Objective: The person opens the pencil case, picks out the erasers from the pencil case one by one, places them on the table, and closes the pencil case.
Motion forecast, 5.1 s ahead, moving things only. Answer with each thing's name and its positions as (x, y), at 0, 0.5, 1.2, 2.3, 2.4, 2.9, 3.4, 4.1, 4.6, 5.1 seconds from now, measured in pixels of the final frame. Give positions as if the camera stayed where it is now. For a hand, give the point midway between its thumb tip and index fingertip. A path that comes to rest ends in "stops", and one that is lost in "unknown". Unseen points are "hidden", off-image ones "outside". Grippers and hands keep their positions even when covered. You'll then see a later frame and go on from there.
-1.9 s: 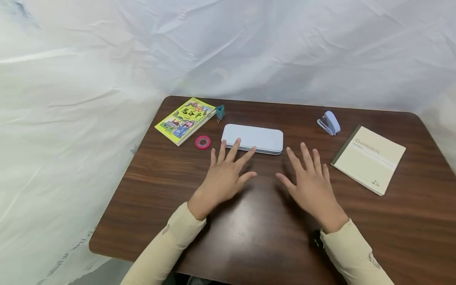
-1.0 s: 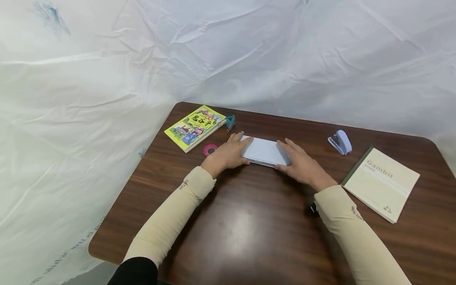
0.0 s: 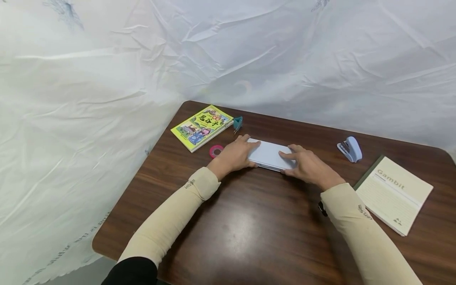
pale blue pencil case: (271, 156) (271, 155) (269, 155) (271, 145) stops
left hand: (261, 154) (261, 154) (245, 144) (248, 152) stops
right hand: (283, 162) (284, 161) (295, 154) (304, 137) (303, 138) (296, 145) (296, 147) (291, 162) (289, 165) (288, 166)

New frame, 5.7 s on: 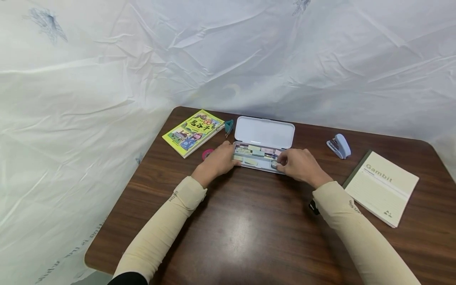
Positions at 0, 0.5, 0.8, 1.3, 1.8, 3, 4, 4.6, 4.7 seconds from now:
white eraser: (276, 165) (290, 156) (301, 154) (301, 155) (301, 157) (301, 158) hidden hidden hidden
right hand: (280, 165) (292, 157) (304, 157) (306, 157) (305, 158) (305, 158) (287, 154) (281, 153) (281, 153)

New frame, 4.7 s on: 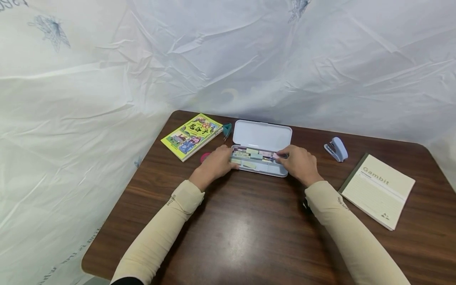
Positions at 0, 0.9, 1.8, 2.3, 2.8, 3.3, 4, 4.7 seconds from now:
pink eraser: (277, 156) (281, 155) (311, 156) (320, 162) (319, 163) (319, 163) stops
right hand: (279, 156) (283, 156) (313, 156) (323, 163) (321, 164) (321, 165) (321, 163) (286, 154)

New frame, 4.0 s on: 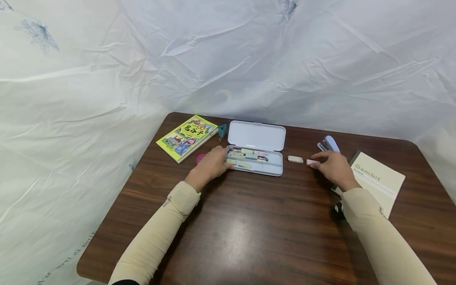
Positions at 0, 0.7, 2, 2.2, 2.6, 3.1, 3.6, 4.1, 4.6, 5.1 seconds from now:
blue-green eraser: (251, 157) (251, 157) (250, 156) (251, 156) (252, 154) (272, 154) (291, 162) (295, 167) stops
right hand: (315, 162) (280, 153) (255, 158) (255, 158) (257, 156) (277, 155) (296, 163) (301, 169) stops

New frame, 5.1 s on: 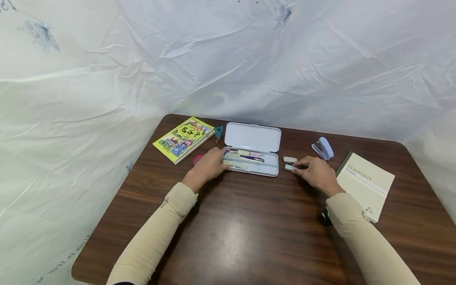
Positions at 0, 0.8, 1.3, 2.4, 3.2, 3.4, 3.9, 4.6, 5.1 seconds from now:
pale pink eraser: (255, 154) (255, 154) (255, 154) (259, 154) (295, 163) (302, 167) (308, 173) stops
right hand: (296, 169) (280, 159) (261, 155) (263, 156) (299, 164) (307, 169) (314, 176) (314, 173) (312, 169)

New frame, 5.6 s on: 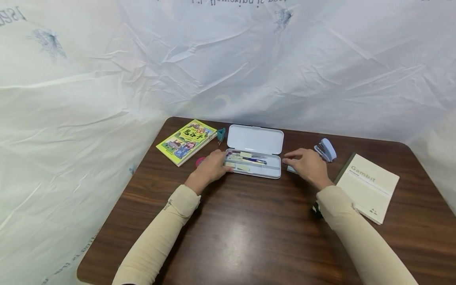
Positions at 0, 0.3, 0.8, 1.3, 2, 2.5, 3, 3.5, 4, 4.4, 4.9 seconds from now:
pale yellow eraser: (246, 154) (246, 154) (246, 154) (246, 155) (248, 155) (265, 159) (290, 172) (293, 176) (293, 176) (293, 176) hidden
right hand: (287, 159) (267, 156) (252, 156) (251, 157) (253, 155) (272, 160) (297, 173) (301, 179) (301, 178) (298, 175) (276, 166)

